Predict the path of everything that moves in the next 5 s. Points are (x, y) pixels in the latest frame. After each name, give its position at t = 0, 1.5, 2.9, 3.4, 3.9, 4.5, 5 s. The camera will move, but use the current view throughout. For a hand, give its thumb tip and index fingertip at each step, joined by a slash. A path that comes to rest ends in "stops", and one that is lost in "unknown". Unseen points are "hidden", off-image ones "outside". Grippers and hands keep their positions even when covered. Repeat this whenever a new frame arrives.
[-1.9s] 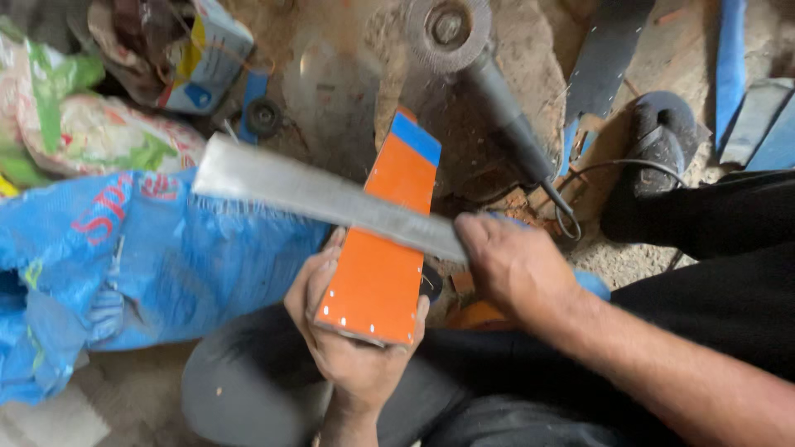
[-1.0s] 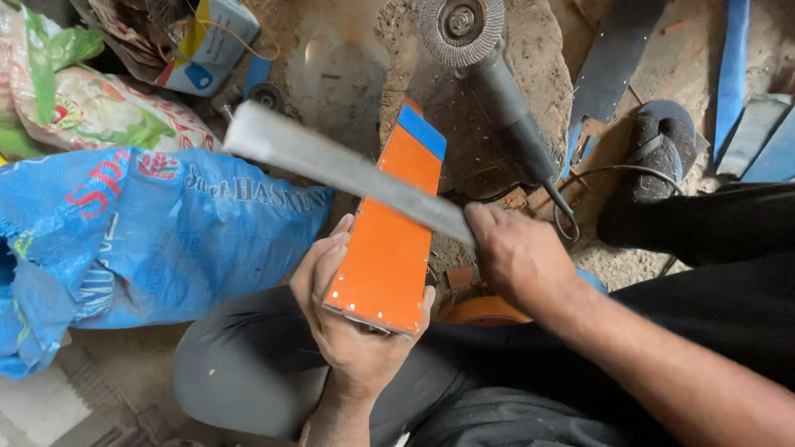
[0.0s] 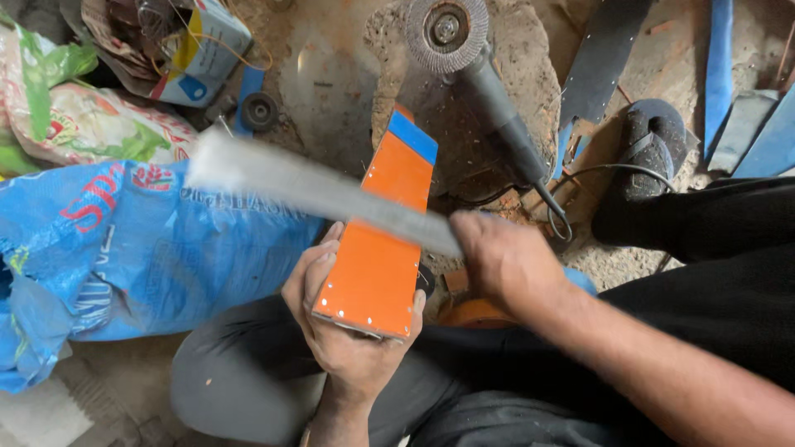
orange sheath with blue band: (381, 226) (383, 219) (371, 211) (379, 207) (379, 208) (379, 218) (381, 232)
machete with blue handle: (388, 216) (369, 240) (373, 284) (380, 273) (396, 255) (382, 294) (440, 174)
left hand: (424, 287)/(338, 254) (422, 280)/(342, 253) (395, 268)/(301, 244) (386, 263)/(285, 249) (418, 279)/(301, 253) (412, 289)/(323, 238) (399, 275)/(384, 236)
right hand: (469, 252)/(460, 231) (471, 282)/(453, 251) (486, 309)/(455, 262) (480, 305)/(463, 259) (486, 292)/(472, 256) (500, 327)/(459, 273) (478, 245)/(475, 235)

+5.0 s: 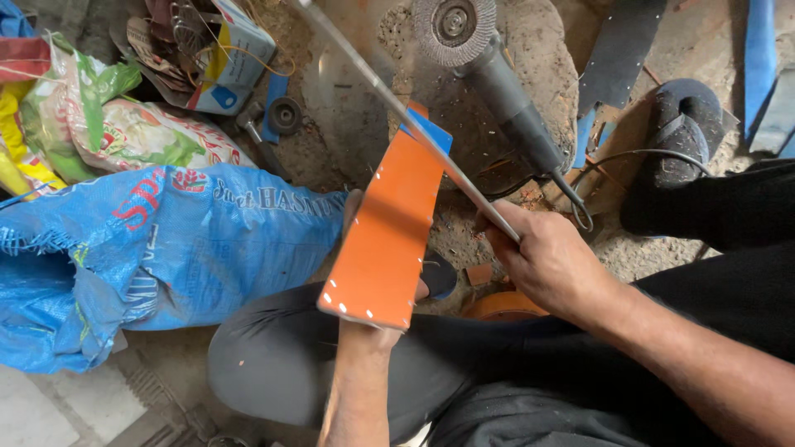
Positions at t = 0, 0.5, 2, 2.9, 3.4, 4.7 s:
orange sheath with blue band: (391, 223) (407, 227) (407, 308) (405, 302) (402, 279) (356, 261)
machete with blue handle: (447, 165) (454, 146) (429, 245) (430, 233) (423, 228) (421, 340)
left hand: (408, 265)/(395, 228) (372, 217)/(425, 209) (344, 356)/(412, 324) (331, 349)/(403, 314) (343, 340)/(398, 314) (339, 323)/(395, 294)
right hand: (486, 235)/(484, 225) (487, 225)/(483, 215) (512, 264)/(515, 226) (511, 249)/(510, 230) (499, 265)/(501, 235) (519, 314)/(484, 267)

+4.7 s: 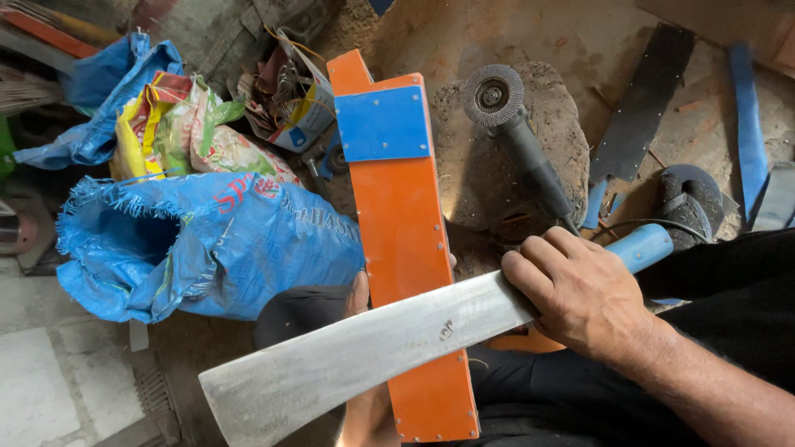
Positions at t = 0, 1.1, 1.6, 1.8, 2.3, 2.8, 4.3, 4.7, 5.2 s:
orange sheath with blue band: (402, 248) (394, 244) (396, 248) (395, 248) (380, 239) (373, 231) (432, 278) (428, 256) (413, 239)
machete with blue handle: (447, 320) (458, 282) (464, 254) (453, 298) (539, 145) (510, 176) (457, 194) (442, 237) (447, 230)
left hand: (383, 294)/(429, 283) (362, 310)/(394, 278) (365, 320)/(382, 288) (363, 323)/(396, 291) (337, 282)/(408, 254) (332, 280)/(394, 251) (408, 284)/(435, 267) (394, 232)/(436, 222) (357, 281)/(338, 255)
right hand: (532, 310)/(505, 260) (523, 276)/(518, 255) (534, 266)/(528, 241) (524, 280)/(515, 256) (551, 222)/(546, 215) (538, 241)/(532, 227) (508, 251)/(508, 225) (492, 270)/(492, 248) (497, 271)/(499, 258)

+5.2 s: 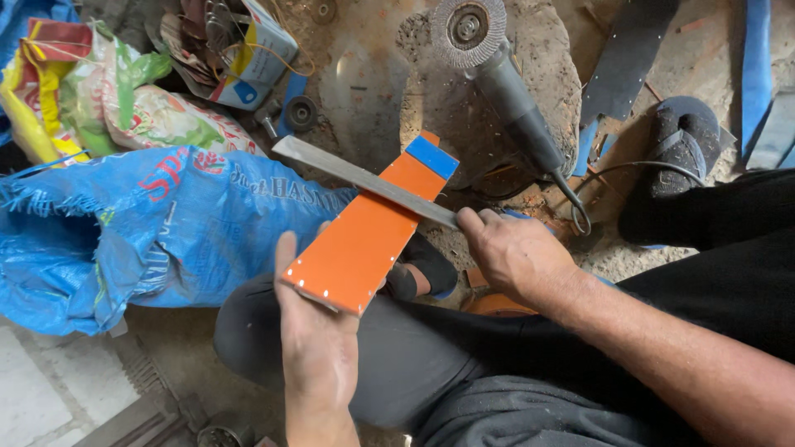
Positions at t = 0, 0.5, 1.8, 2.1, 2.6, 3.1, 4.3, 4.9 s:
orange sheath with blue band: (376, 223) (378, 228) (381, 225) (383, 227) (385, 228) (385, 224) (396, 225) (304, 160)
machete with blue handle: (416, 205) (391, 246) (401, 234) (421, 221) (435, 209) (427, 209) (475, 143) (581, 63)
left hand: (310, 284)/(290, 246) (357, 286)/(330, 251) (363, 286)/(337, 251) (366, 282)/(337, 250) (370, 285)/(342, 255) (370, 284)/(341, 251) (307, 263)/(365, 227) (389, 273)/(314, 228)
right hand: (473, 248)/(474, 233) (457, 284)/(449, 240) (460, 265)/(458, 244) (474, 257)/(466, 238) (489, 249)/(479, 227) (474, 249)/(467, 226) (489, 197)/(489, 181) (522, 186)/(520, 175)

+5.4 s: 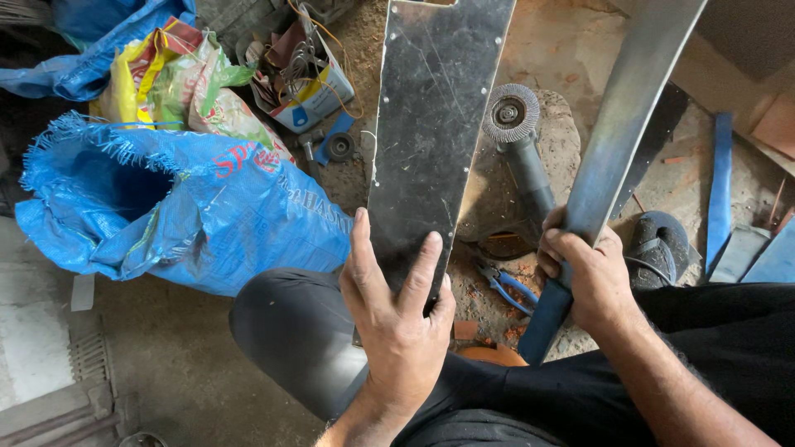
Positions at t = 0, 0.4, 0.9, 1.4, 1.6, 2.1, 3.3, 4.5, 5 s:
orange sheath with blue band: (422, 143) (423, 150) (428, 204) (383, 117) (386, 120) (384, 119) (428, 211) (350, 141) (340, 86)
machete with blue handle: (609, 161) (590, 149) (515, 194) (620, 153) (609, 148) (583, 155) (482, 211) (624, 143) (605, 155)
left hand: (444, 278)/(438, 233) (448, 293)/(423, 225) (397, 297)/(412, 210) (411, 271)/(399, 228) (411, 271)/(409, 230) (412, 272)/(408, 231) (394, 293)/(407, 206) (293, 162)/(386, 123) (276, 97)/(358, 48)
right hand: (549, 236)/(548, 224) (538, 242)/(541, 230) (541, 253)/(550, 231) (549, 247)/(556, 231) (543, 248)/(548, 233) (531, 259)/(536, 240) (526, 254)/(543, 230) (555, 233)/(551, 220) (549, 226)/(538, 222)

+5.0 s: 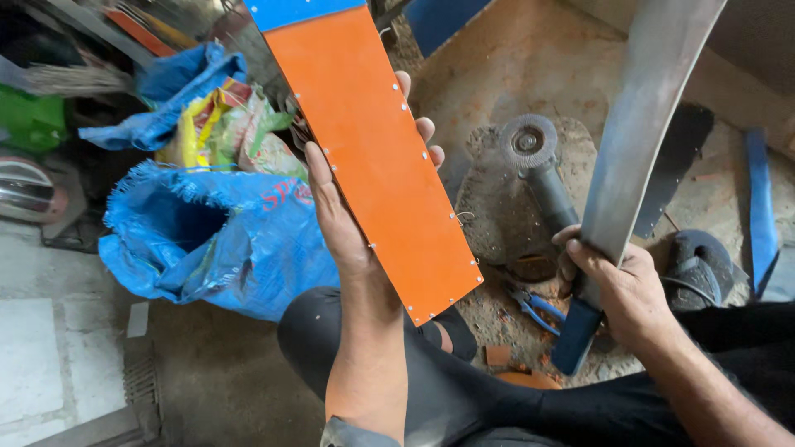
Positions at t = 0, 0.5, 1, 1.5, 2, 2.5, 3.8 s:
orange sheath with blue band: (360, 130) (370, 142) (352, 142) (295, 153) (403, 194) stops
machete with blue handle: (624, 174) (599, 183) (572, 194) (537, 226) (515, 240) (511, 241) (520, 240)
left hand: (306, 145)/(375, 97) (318, 144)/(375, 112) (300, 149)/(353, 114) (353, 170)/(340, 138) (426, 187)/(416, 175) (429, 186)/(422, 176) (433, 191)/(422, 178)
right hand: (571, 246)/(560, 242) (565, 251)/(551, 251) (554, 264)/(542, 262) (543, 279)/(543, 283) (532, 282)/(541, 271) (546, 270)/(543, 265) (542, 283)/(545, 277)

